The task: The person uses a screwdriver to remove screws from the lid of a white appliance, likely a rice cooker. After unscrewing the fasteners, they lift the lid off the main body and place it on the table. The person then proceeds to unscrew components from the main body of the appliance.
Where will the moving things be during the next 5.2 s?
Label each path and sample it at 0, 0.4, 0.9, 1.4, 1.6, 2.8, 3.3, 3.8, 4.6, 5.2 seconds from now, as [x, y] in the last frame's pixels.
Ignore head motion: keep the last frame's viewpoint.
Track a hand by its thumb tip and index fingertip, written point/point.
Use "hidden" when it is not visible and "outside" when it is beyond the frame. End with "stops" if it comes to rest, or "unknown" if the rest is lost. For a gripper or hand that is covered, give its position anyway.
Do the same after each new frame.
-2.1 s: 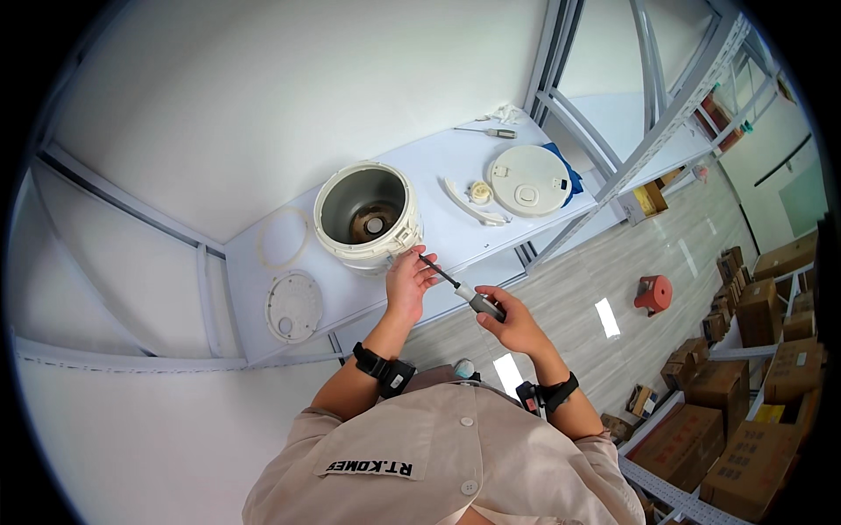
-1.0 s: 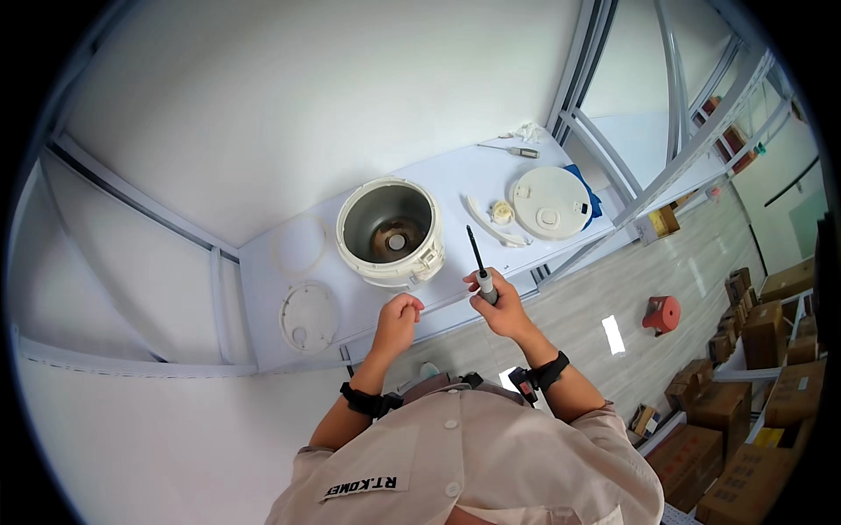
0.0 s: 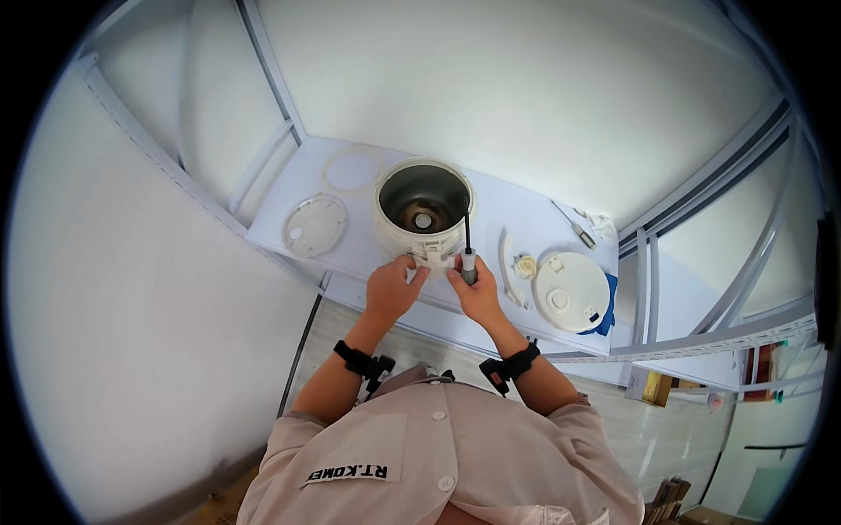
grey-handled screwdriver with black shaft: [468, 259] [479, 279] [447, 330] [470, 265] [461, 263] [460, 249] [449, 249] [445, 243] [446, 243] [454, 281]
clear plastic condensation cup: [432, 262] [446, 284] [447, 287] [436, 274] [433, 268] [432, 258] stops
left hand: [427, 268]/[410, 270] [433, 293]/[426, 280] [426, 290]/[434, 271] [424, 283]/[414, 278] [423, 274]/[411, 273] [428, 258]/[412, 226] [428, 261]/[415, 230] [429, 259]/[417, 233] [432, 265]/[415, 226] [393, 257]/[406, 249]
right hand: [449, 272]/[454, 263] [461, 295]/[466, 286] [466, 316]/[456, 310] [449, 276]/[458, 270] [446, 270]/[456, 265] [444, 259]/[454, 252] [442, 259]/[443, 237] [440, 258]/[441, 235] [439, 256]/[441, 234] [451, 294]/[453, 276]

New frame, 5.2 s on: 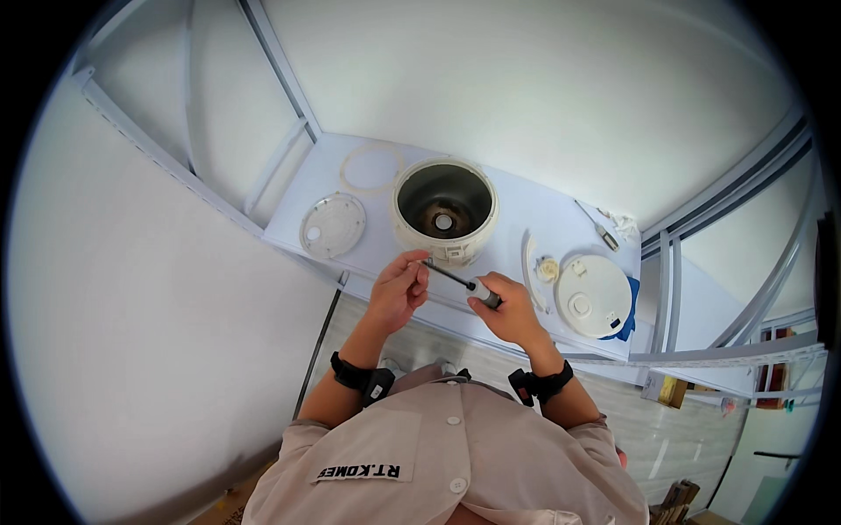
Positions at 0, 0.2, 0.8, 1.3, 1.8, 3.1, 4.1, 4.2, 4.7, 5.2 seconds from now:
grey-handled screwdriver with black shaft: [474, 287] [477, 297] [490, 315] [494, 328] [498, 339] [481, 338] [474, 324] [475, 322] [468, 322] [467, 325]
left hand: [412, 263]/[426, 254] [414, 267]/[426, 255] [440, 289]/[449, 277] [439, 275]/[453, 268] [455, 278]/[468, 280] [458, 273]/[465, 274] [454, 265]/[458, 267] [455, 266]/[459, 267] [451, 270]/[459, 270] [457, 276]/[462, 281]
right hand: [471, 301]/[474, 283] [476, 310]/[478, 295] [489, 332]/[488, 315] [494, 345]/[495, 330] [499, 354]/[505, 336] [477, 357]/[484, 346] [470, 346]/[477, 333] [470, 345]/[478, 330] [472, 338]/[471, 321] [453, 360]/[477, 319]

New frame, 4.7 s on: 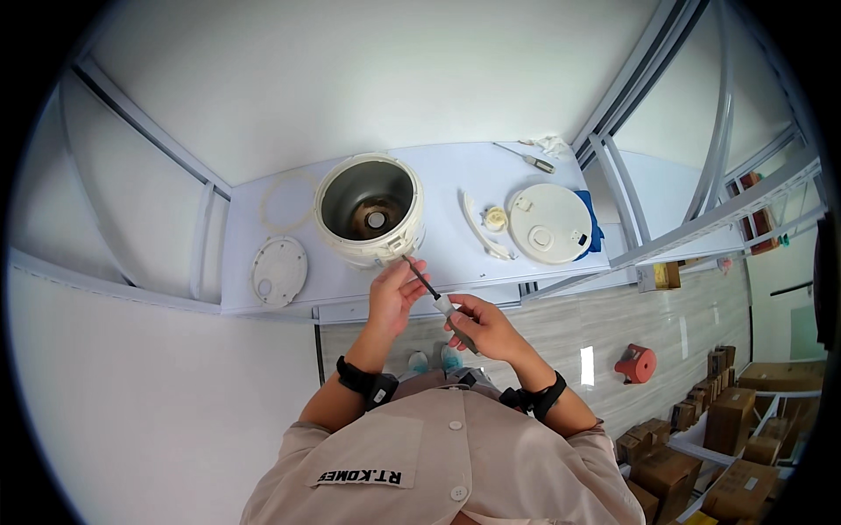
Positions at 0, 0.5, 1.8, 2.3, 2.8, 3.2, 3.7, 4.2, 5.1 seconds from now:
left hand: [403, 262]/[411, 258] [412, 265]/[419, 267] [422, 269]/[426, 268] [424, 269]/[427, 273] [422, 269]/[430, 267] [424, 266]/[430, 268] [427, 265]/[433, 269] [420, 263]/[433, 266] [426, 266]/[438, 270]
right hand: [452, 315]/[444, 300] [444, 344]/[448, 296] [462, 328]/[467, 308] [455, 336]/[471, 305] [455, 327]/[466, 302] [470, 318]/[459, 312] [459, 327]/[474, 303] [450, 332]/[463, 304] [457, 333]/[462, 308]

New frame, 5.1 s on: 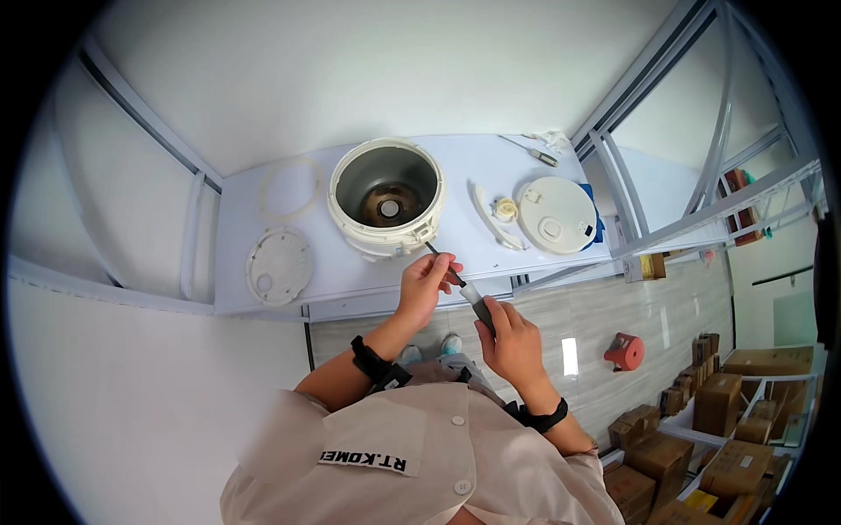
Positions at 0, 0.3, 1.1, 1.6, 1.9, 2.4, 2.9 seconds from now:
left hand: [444, 257]/[454, 261] [462, 283]/[471, 278] [465, 291]/[468, 284] [464, 289]/[465, 283] [461, 290]/[464, 285] [456, 279]/[459, 265] [470, 292]/[471, 273]

